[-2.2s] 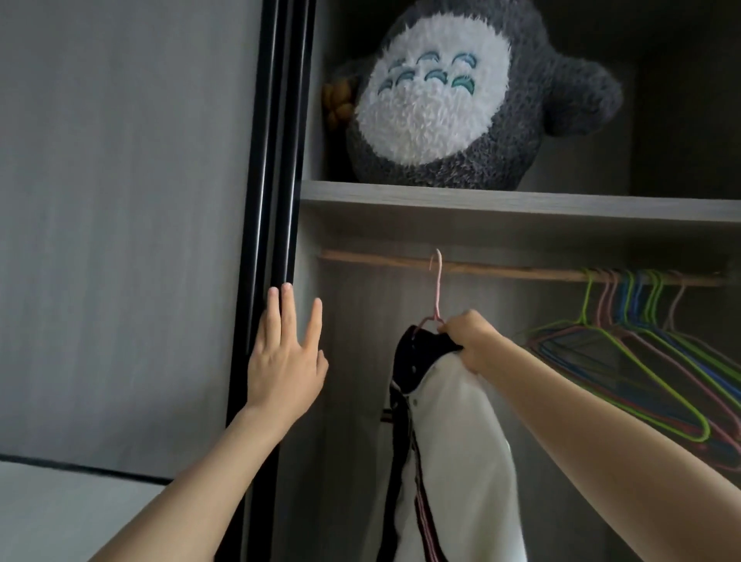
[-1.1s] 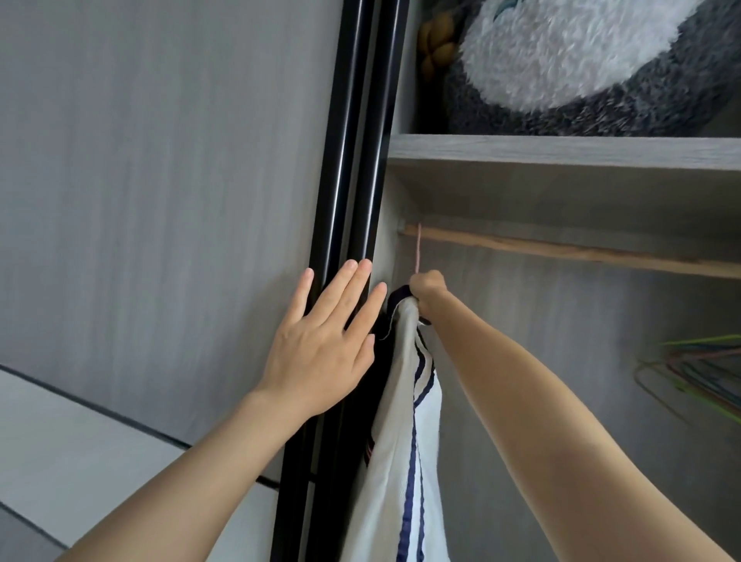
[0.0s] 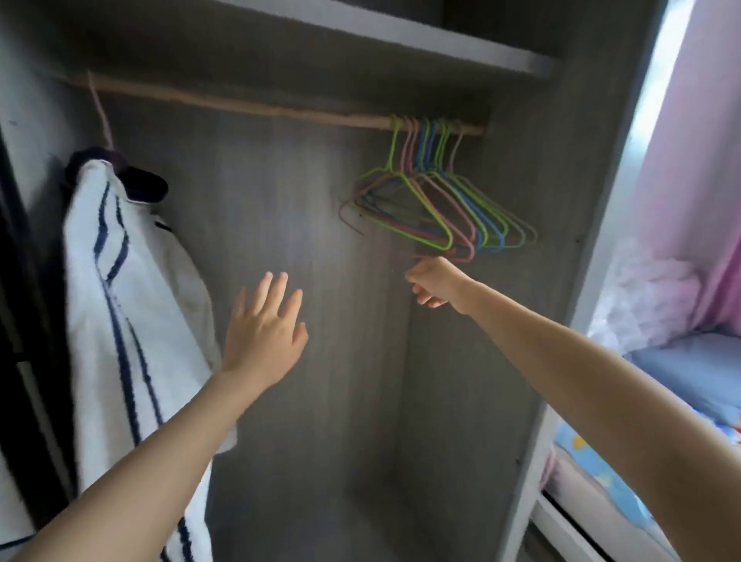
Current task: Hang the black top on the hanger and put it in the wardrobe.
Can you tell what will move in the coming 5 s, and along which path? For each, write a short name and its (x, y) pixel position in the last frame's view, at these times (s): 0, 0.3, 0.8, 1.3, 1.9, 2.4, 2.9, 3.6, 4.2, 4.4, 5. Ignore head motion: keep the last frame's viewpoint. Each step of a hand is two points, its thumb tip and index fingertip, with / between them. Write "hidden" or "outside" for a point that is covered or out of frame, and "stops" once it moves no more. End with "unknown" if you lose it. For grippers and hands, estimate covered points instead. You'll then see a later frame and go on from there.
lime green hanger: (397, 197) (397, 197) (397, 197) (404, 200) (410, 177) (494, 188) (662, 294) outside outside outside outside
left hand: (295, 324)/(284, 308) (449, 361)/(433, 339) (568, 315)/(531, 293) (466, 234)/(443, 246) (449, 155)/(439, 186) (578, 217)/(552, 249) outside outside outside outside outside
right hand: (407, 276)/(405, 282) (601, 323)/(606, 330) outside (673, 314)/(671, 323) (632, 299)/(615, 305) (658, 257)/(644, 269) outside/(739, 313) outside outside outside outside

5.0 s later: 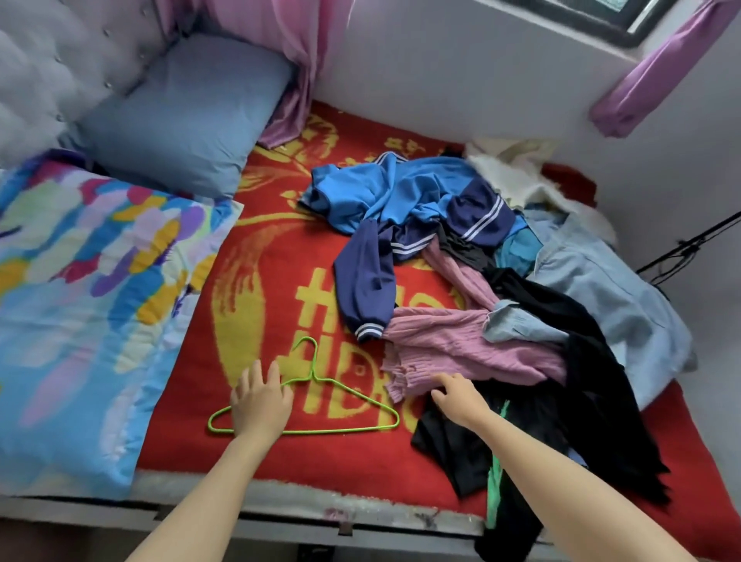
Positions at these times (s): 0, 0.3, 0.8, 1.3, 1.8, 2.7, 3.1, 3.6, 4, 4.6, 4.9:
black top: (591, 377) (591, 377) (591, 377) (591, 377) (621, 387) (581, 323) (493, 288) (401, 205) (324, 259) (301, 316) (301, 316)
left hand: (287, 382)/(273, 356) (354, 375)/(346, 357) (523, 376)/(508, 362) (554, 378)/(538, 363) (542, 367)/(530, 354) (566, 299)/(546, 229) (428, 229)/(409, 241) (363, 76)/(365, 75) (260, 189)/(231, 158) (242, 369)/(220, 344) (241, 358)/(235, 334)
right hand: (433, 390)/(433, 379) (488, 393)/(489, 380) (634, 449)/(636, 439) (598, 406)/(610, 391) (620, 398)/(612, 396) (703, 209)/(720, 197) (740, 118)/outside (632, 132)/(647, 121) (441, 171)/(436, 167) (326, 354)/(324, 352) (309, 372)/(320, 351)

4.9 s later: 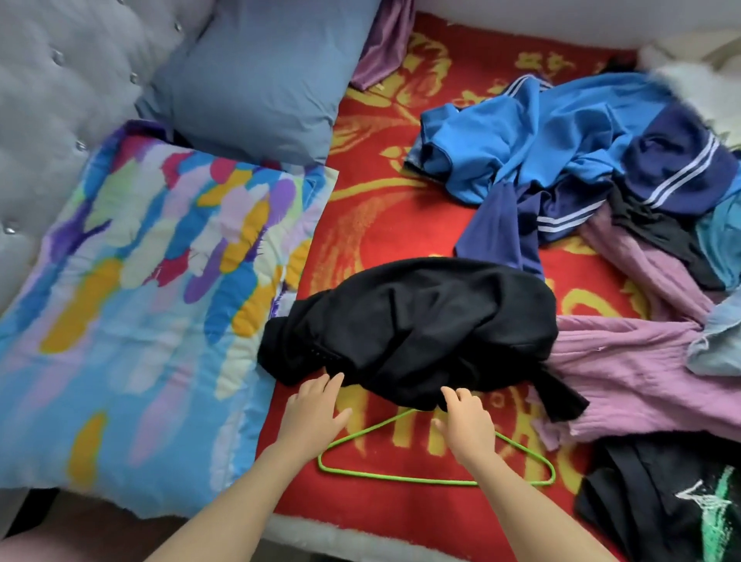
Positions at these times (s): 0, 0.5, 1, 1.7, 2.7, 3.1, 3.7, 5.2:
lime green hanger: (428, 440) (428, 440) (428, 440) (428, 440) (428, 440) (428, 440) (428, 440) (539, 434)
black top: (417, 327) (417, 327) (417, 332) (447, 339) (495, 275) (476, 182) (400, 337) (390, 337)
left hand: (350, 399)/(340, 361) (347, 384)/(340, 349) (426, 406)/(388, 301) (409, 277)/(400, 291) (432, 306)/(428, 283) (350, 58)/(339, 8) (343, 392)/(336, 378) (333, 420)/(341, 408)
right hand: (433, 412)/(444, 382) (441, 427)/(438, 408) (522, 284)/(524, 296) (512, 263)/(519, 215) outside outside (486, 347)/(489, 344) (519, 390)/(536, 404)

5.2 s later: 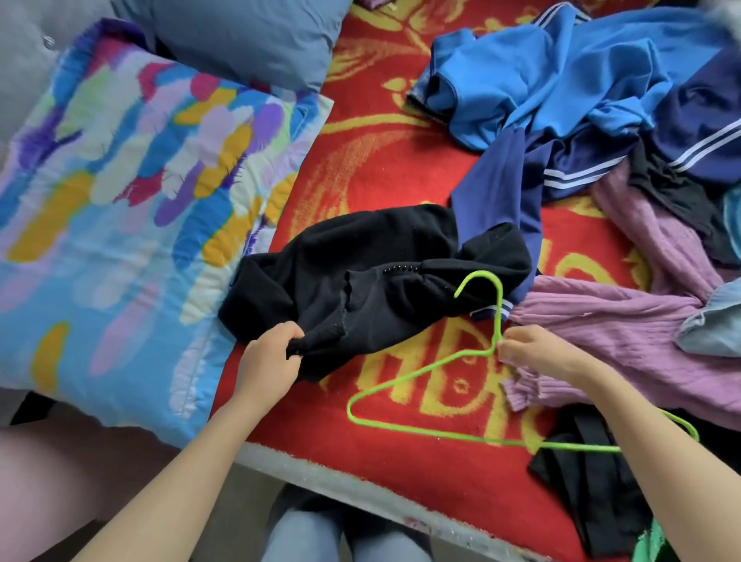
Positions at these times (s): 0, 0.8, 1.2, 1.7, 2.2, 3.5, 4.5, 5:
lime green hanger: (504, 388) (515, 267) (472, 276) (460, 267) (458, 250) (405, 246) (457, 277) (388, 349)
black top: (365, 280) (355, 286) (345, 288) (345, 290) (344, 288) (338, 292) (344, 284) (335, 280)
left hand: (291, 355)/(300, 344) (299, 354)/(304, 348) (295, 352)/(302, 340) (289, 349)/(297, 339) (290, 351)/(302, 342) (278, 348)/(286, 340) (309, 327)/(310, 311) (377, 322)/(378, 297)
right hand: (490, 344)/(505, 358) (527, 217)/(524, 240) (476, 240)/(477, 255) (477, 234)/(479, 248) (479, 208)/(481, 227) (448, 168)/(456, 209) (494, 214)/(482, 250) (445, 291)/(418, 304)

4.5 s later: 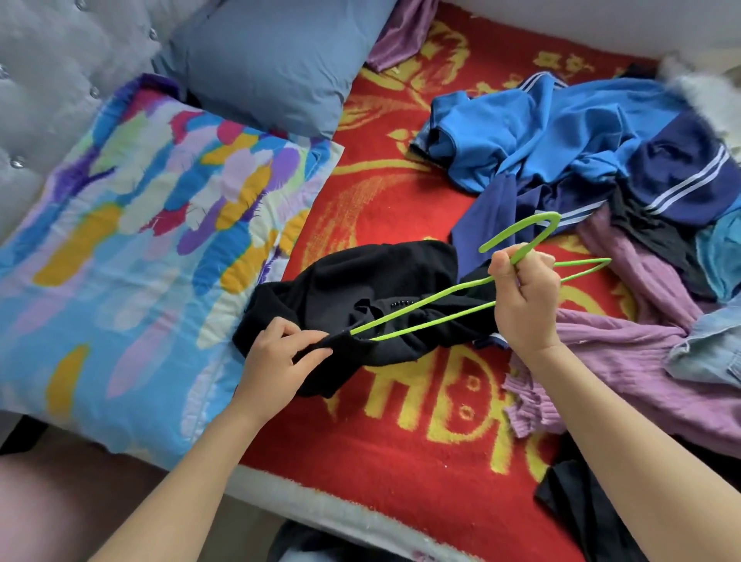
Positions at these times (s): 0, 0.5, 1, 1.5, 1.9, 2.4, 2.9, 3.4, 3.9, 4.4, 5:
lime green hanger: (486, 292) (434, 347) (426, 335) (353, 284) (324, 259) (316, 251) (296, 257) (284, 223) (328, 184) outside hidden
black top: (365, 307) (364, 301) (366, 292) (358, 300) (347, 291) (341, 291) (335, 296) (331, 275) (310, 254) (376, 111) hidden
left hand: (333, 346)/(333, 332) (403, 339)/(401, 317) (383, 316)/(380, 305) (309, 292)/(328, 271) (273, 266)/(288, 258) (266, 267)/(280, 263) (244, 265)/(240, 264) (244, 263)/(243, 250) (238, 169)/(255, 143) outside unknown
right hand: (503, 246)/(491, 277) (462, 312)/(439, 323) (452, 306)/(421, 325) (521, 287)/(521, 257) (434, 276)/(425, 272) (423, 277)/(421, 272) (512, 257)/(515, 250) (495, 208)/(484, 205) (454, 203)/(460, 186) outside unknown

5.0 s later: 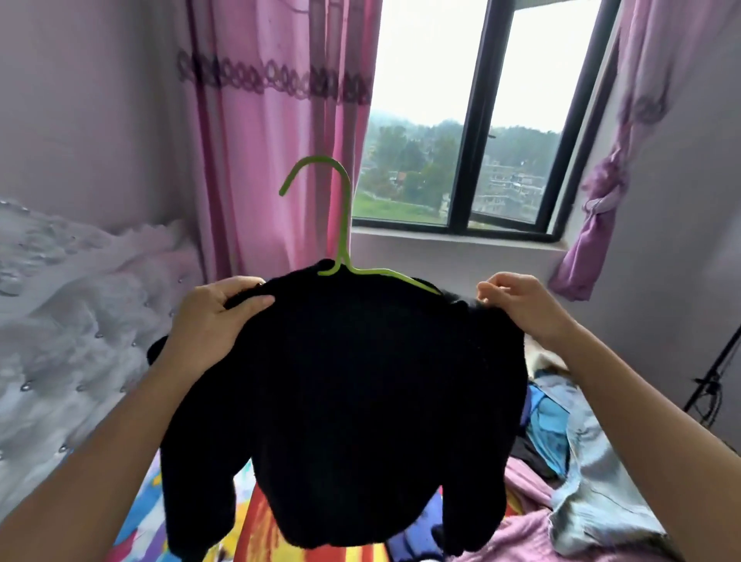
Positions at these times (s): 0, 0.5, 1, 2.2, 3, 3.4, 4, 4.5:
lime green hanger: (344, 272) (331, 237) (335, 257) outside hidden hidden hidden hidden
black top: (347, 406) (322, 392) (345, 411) outside hidden hidden hidden hidden
left hand: (272, 298)/(286, 292) (260, 254)/(263, 241) (247, 271)/(254, 258) unknown
right hand: (475, 282)/(483, 302) (488, 318)/(493, 311) (454, 309)/(456, 315) outside unknown

